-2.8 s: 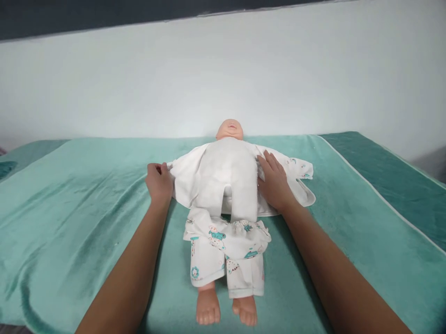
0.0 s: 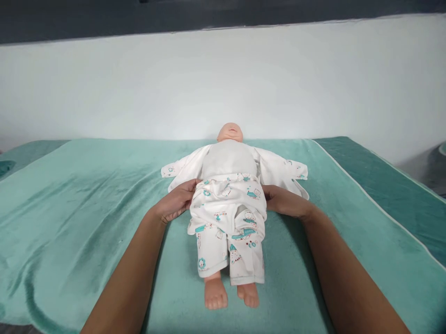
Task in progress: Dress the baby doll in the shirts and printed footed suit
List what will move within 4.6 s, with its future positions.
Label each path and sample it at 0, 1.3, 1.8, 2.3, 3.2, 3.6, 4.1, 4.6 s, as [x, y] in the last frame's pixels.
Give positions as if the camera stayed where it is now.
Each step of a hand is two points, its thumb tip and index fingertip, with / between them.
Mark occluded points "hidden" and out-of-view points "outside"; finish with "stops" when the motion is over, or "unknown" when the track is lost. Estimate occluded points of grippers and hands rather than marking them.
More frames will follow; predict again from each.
white printed baby pants: [228, 223] [231, 224] [230, 220] [229, 213] [228, 211] [227, 213] [227, 214] [230, 213]
left hand: [204, 198]/[208, 187] [209, 207]/[207, 197] [201, 177]/[197, 179] [204, 161]/[198, 169] [207, 149]/[201, 155] [209, 165]/[209, 170] [209, 174]/[212, 176] [212, 186]/[211, 179]
right hand: [253, 210]/[245, 206] [246, 195]/[243, 193] [257, 183]/[257, 176] [251, 170]/[250, 168] [251, 181]/[247, 180] [251, 179]/[249, 179] unknown

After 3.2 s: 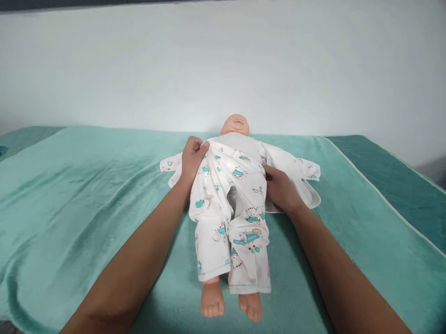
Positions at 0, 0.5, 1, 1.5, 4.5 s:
left hand: [210, 142]/[203, 148] [212, 160]/[211, 166] [212, 171]/[215, 172] [214, 184]/[214, 175] unknown

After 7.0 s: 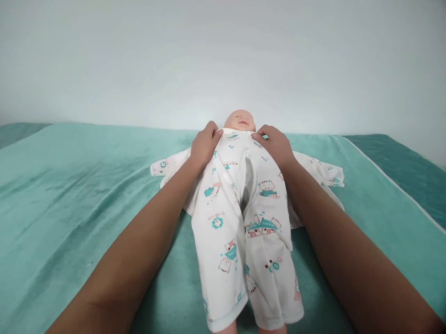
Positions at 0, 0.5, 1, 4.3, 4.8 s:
baby doll: [240, 122] [240, 122] [240, 122] [243, 113] [244, 116]
white printed baby pants: [244, 218] [243, 218] [243, 215] [246, 231] [246, 225]
right hand: [255, 135]/[259, 140] [256, 137]/[247, 137] [272, 164]/[265, 155] [269, 176]/[279, 176] unknown

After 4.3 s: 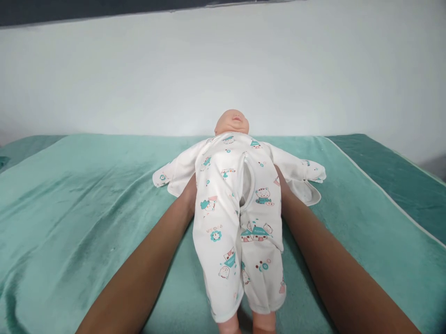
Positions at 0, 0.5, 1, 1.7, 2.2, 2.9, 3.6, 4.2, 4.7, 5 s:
white printed baby pants: [239, 215] [238, 211] [238, 207] [236, 215] [231, 221] [231, 266] [238, 243] [237, 277] [237, 264] [236, 281]

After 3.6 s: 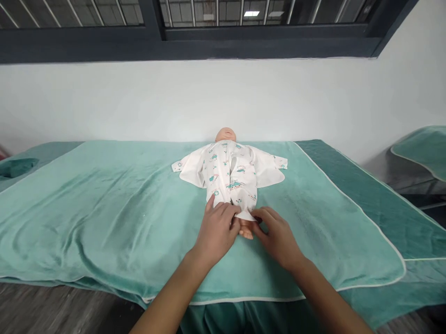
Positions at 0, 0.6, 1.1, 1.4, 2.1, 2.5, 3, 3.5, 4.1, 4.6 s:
left hand: [234, 216]/[240, 216] [235, 234]/[244, 232] [226, 237]/[225, 222] [222, 235]/[220, 228] [206, 195]/[212, 188] [220, 184]/[223, 179] [219, 185]/[217, 188] [212, 187]/[211, 193] [196, 175]/[199, 172] [197, 174]/[200, 171]
right hand: [253, 220]/[251, 220] [260, 235]/[263, 240] [238, 230]/[230, 227] [234, 229]/[230, 234] [256, 192]/[248, 186] [246, 189]/[244, 190] [250, 192]/[243, 194] [254, 194]/[248, 200] [271, 168]/[274, 170] [234, 178]/[231, 176]

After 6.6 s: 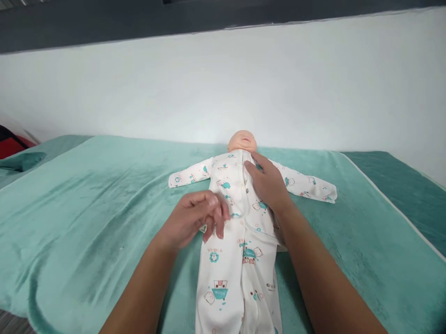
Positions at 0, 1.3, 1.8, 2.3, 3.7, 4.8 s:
left hand: [219, 196]/[220, 215] [240, 146]/[241, 147] [244, 150]/[243, 150] [244, 153]/[244, 150] [237, 171]/[248, 158] [235, 163]/[242, 153]
right hand: [248, 161]/[244, 162] [252, 145]/[255, 151] [246, 150]/[246, 153] [242, 159]/[243, 155] [247, 180]/[249, 180] [245, 161]/[239, 167]

